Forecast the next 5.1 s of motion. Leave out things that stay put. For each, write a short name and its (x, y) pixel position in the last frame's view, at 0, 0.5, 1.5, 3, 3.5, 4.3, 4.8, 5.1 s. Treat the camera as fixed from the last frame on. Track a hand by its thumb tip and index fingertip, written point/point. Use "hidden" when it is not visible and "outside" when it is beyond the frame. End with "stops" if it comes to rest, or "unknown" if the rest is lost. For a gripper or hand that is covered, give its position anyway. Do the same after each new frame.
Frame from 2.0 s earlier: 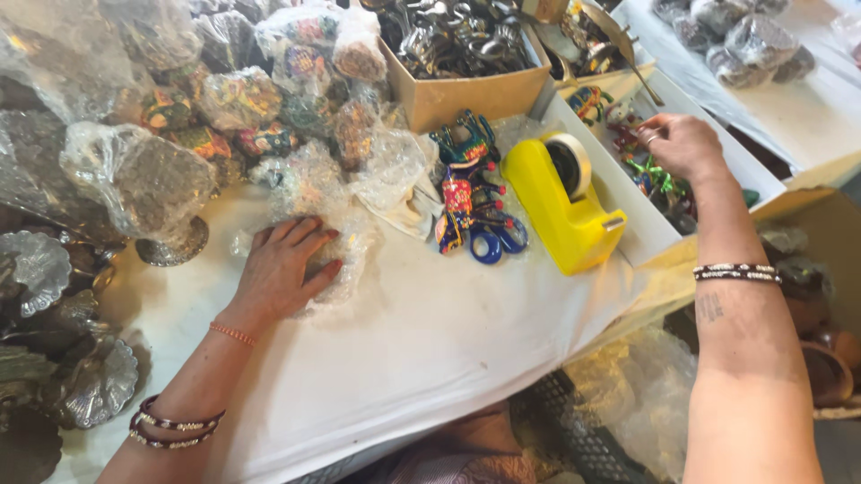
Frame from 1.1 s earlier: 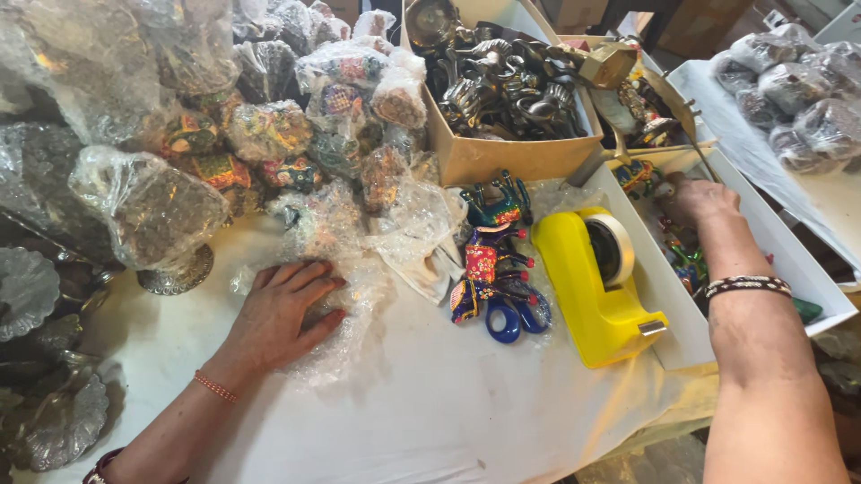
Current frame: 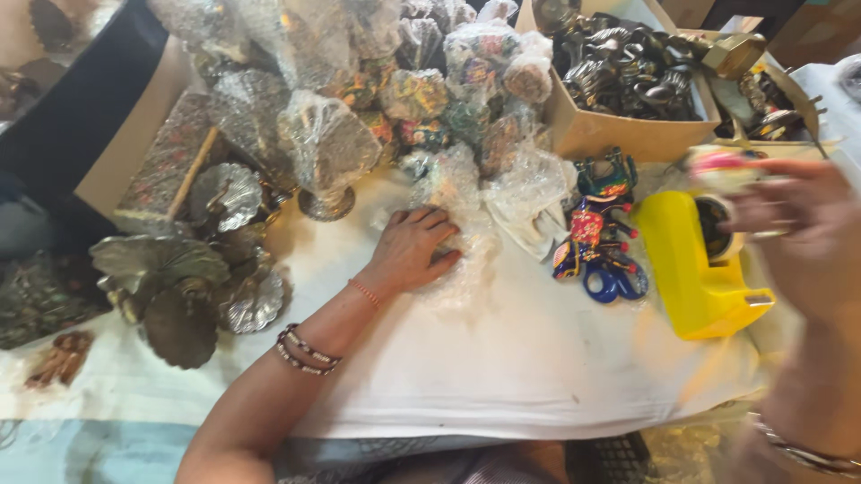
small white and pink painted figurine: (727, 171) (428, 234) hidden (409, 253) (408, 251) (413, 248) (413, 246) (417, 254)
clear bubble wrap sheet: (451, 255) (423, 280) (419, 297) (405, 297) (413, 299) (415, 292) stops
left hand: (456, 258)/(454, 234) (416, 215)/(419, 197) (413, 266)/(417, 262) (351, 254)/(354, 251) (420, 258)/(416, 232) (416, 262)/(407, 235) (419, 256)/(413, 228) (424, 274)/(422, 232)
right hand: (736, 201)/(751, 171) (420, 253)/(443, 238) (459, 251)/(451, 242) (426, 271)/(423, 244) (432, 266)/(423, 246) (430, 258)/(430, 221) (437, 243)/(450, 201) (427, 263)/(428, 224)

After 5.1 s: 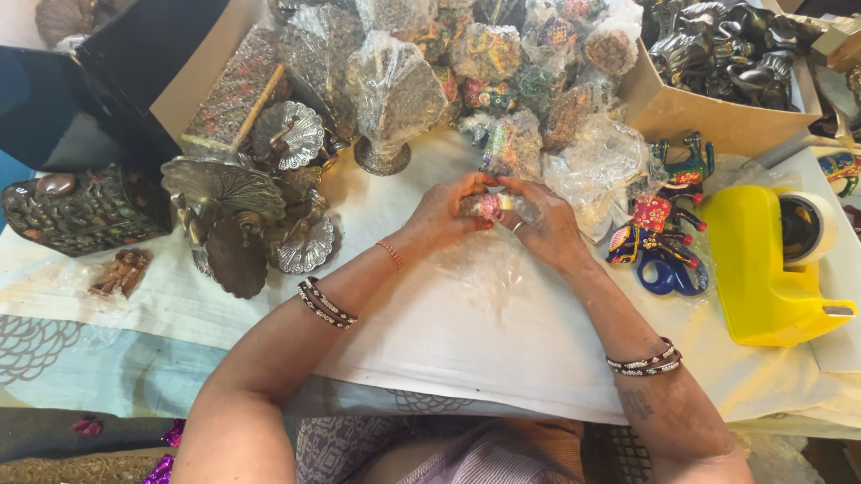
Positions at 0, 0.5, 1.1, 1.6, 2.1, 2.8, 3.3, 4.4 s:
small white and pink painted figurine: (490, 206) (491, 226) (485, 218) (489, 228) (484, 227) (490, 206) (512, 183) (478, 180)
clear bubble wrap sheet: (487, 238) (486, 248) (486, 234) (489, 235) (491, 228) (493, 207) (516, 187) (485, 185)
left hand: (494, 228)/(496, 185) (481, 229)/(486, 217) (484, 244)/(481, 213) (476, 234)/(480, 214) (482, 250)/(476, 218) (488, 222)/(484, 194) (508, 211)/(507, 195) (484, 182)/(482, 150)
right hand: (497, 217)/(504, 177) (494, 244)/(507, 217) (500, 237)/(500, 205) (494, 245)/(501, 226) (500, 245)/(494, 198) (495, 226)/(505, 188) (520, 199)/(531, 169) (523, 188)/(523, 165)

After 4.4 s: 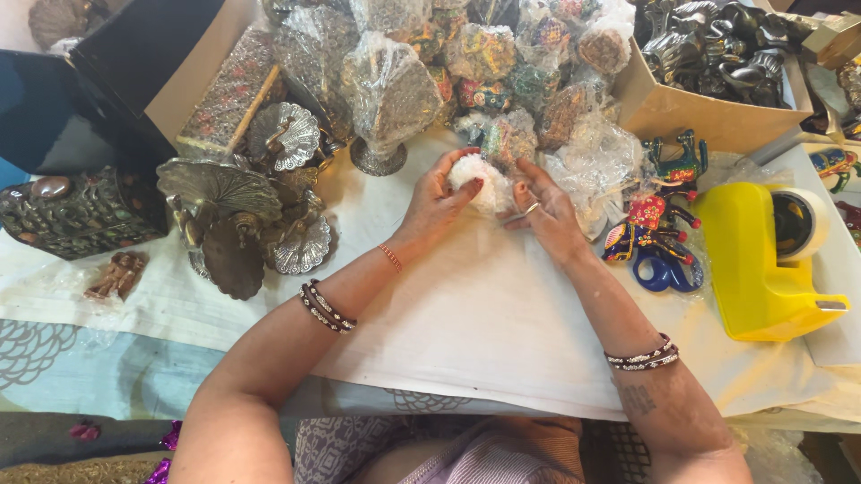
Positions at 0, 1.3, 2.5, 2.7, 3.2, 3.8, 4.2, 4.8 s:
small white and pink painted figurine: (475, 179) (490, 197) (491, 195) (491, 203) (492, 199) (482, 200) (481, 194) (488, 198)
clear bubble wrap sheet: (482, 184) (490, 197) (491, 195) (491, 203) (495, 200) (484, 200) (481, 194) (490, 199)
white cloth rag: (599, 186) (599, 186) (599, 186) (599, 186) (599, 186) (599, 186) (599, 186) (601, 164)
crumpled clear plastic wrap: (600, 155) (600, 155) (600, 155) (600, 155) (600, 155) (600, 155) (577, 193) (635, 217)
left hand: (481, 181)/(478, 149) (509, 231)/(497, 166) (508, 222)/(482, 153) (502, 221)/(493, 181) (493, 201)/(485, 183) (482, 201)/(472, 186) (479, 207)/(483, 167) (487, 200)/(493, 183)
right hand: (519, 187)/(519, 164) (500, 208)/(510, 201) (504, 203)/(507, 182) (499, 212)/(501, 194) (538, 185)/(538, 178) (512, 202)/(508, 187) (512, 217)/(490, 195) (580, 216)/(567, 193)

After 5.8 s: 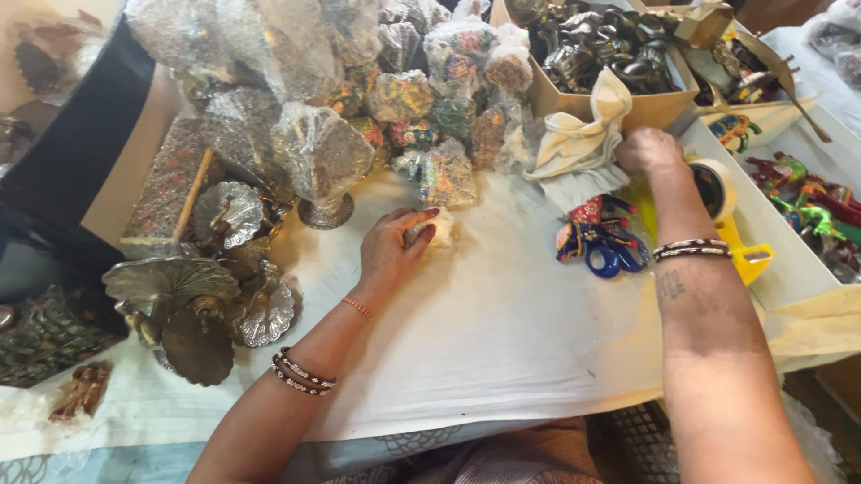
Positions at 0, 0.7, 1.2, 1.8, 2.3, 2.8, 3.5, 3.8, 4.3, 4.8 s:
small white and pink painted figurine: (435, 229) (432, 230) (433, 227) (432, 227) (435, 225) (433, 225) (436, 225) (433, 230) (428, 232) (410, 221)
clear bubble wrap sheet: (436, 229) (433, 230) (434, 227) (433, 227) (436, 225) (434, 225) (437, 225) (434, 230) (431, 233) (410, 221)
strip of clear tape: hidden hidden (740, 227) (745, 199) (770, 256) (745, 279) (757, 306) (661, 284) (423, 206) (417, 210)
left hand: (434, 229)/(434, 213) (431, 231)/(433, 216) (430, 229)/(432, 212) (430, 230)/(431, 214) (431, 229)/(434, 212) (430, 229)/(432, 211) (433, 225)/(435, 209) (430, 230)/(431, 214) (426, 235)/(425, 213) (421, 231)/(405, 194)
right hand: (626, 147)/(629, 148) (715, 173)/(720, 170) (759, 247)/(754, 247) (783, 207)/(775, 212) (812, 286)/(803, 296) (749, 298)/(742, 300) (781, 329)/(778, 331) (684, 288)/(677, 288) (426, 184)/(421, 192) (426, 203)/(425, 215)

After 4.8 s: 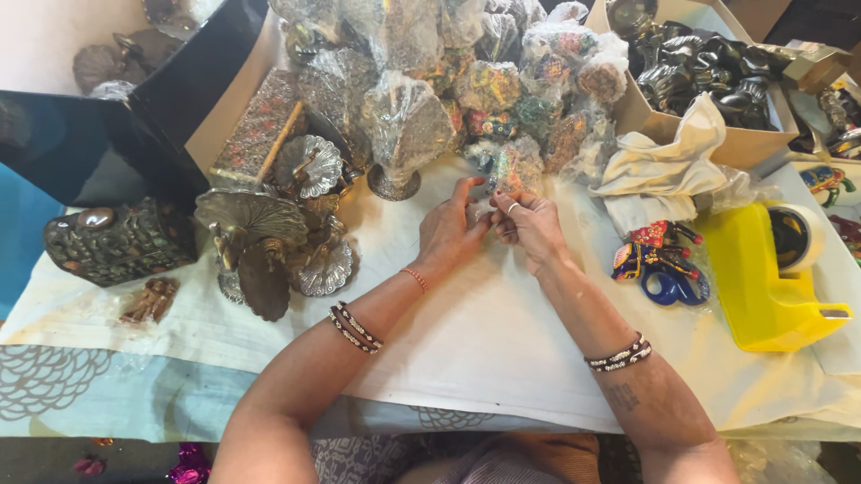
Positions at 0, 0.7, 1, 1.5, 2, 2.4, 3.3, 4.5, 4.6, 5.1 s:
small white and pink painted figurine: (480, 210) (470, 190) (497, 209) (491, 211) hidden hidden (477, 209) (483, 205) (481, 205) (467, 192)
clear bubble wrap sheet: (480, 210) (470, 190) (499, 210) (493, 211) (485, 212) (498, 202) (477, 209) (483, 205) (481, 205) (467, 192)
strip of clear tape: (488, 200) (489, 194) (520, 185) (527, 183) (492, 199) (504, 193) (487, 204) (487, 217) (491, 219) hidden
left hand: (490, 222)/(482, 182) (469, 194)/(458, 176) (493, 215)/(488, 192) (493, 216)/(486, 187) (488, 214)/(493, 194) (493, 220)/(500, 208) (486, 214)/(483, 197) (478, 210)/(475, 189) (483, 215)/(477, 189) (479, 199)/(461, 178)
right hand: (499, 195)/(495, 207) (499, 202)/(497, 212) (543, 166)/(537, 175) (554, 168)/(555, 158) (499, 208)/(499, 182) (524, 181)/(518, 172) (500, 203)/(492, 211) (488, 221)/(495, 237) (493, 228)/(507, 240) (511, 197)/(516, 181)

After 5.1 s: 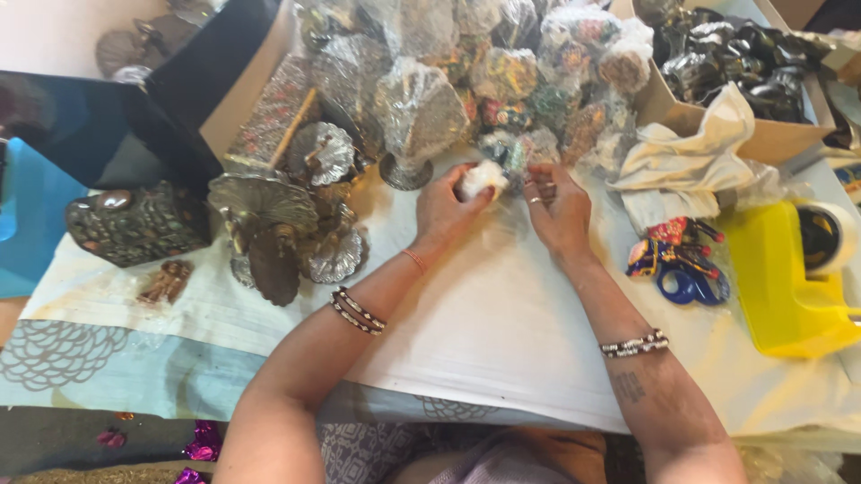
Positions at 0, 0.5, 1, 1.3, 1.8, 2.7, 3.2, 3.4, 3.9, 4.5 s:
small white and pink painted figurine: (480, 181) (490, 188) (494, 192) (499, 188) (500, 189) (481, 181) (486, 181) (488, 178) (493, 183) (489, 188)
clear bubble wrap sheet: (480, 181) (490, 188) (494, 192) (499, 188) (500, 189) (481, 181) (486, 181) (488, 178) (493, 183) (489, 188)
left hand: (493, 190)/(475, 167) (497, 204)/(487, 170) (484, 179)/(485, 178) (481, 181)/(481, 181) (483, 184)/(486, 180) (471, 179)/(470, 159) (479, 175)/(476, 164) (479, 176)/(471, 163) (480, 180)/(476, 169) (492, 188)/(481, 179)
right hand: (526, 189)/(532, 172) (505, 192)/(504, 176) (502, 200)/(503, 175) (510, 193)/(510, 172) (512, 188)/(515, 175) (498, 198)/(507, 176) (506, 197)/(511, 169) (517, 186)/(522, 161) (554, 169)/(539, 168) (509, 190)/(509, 182)

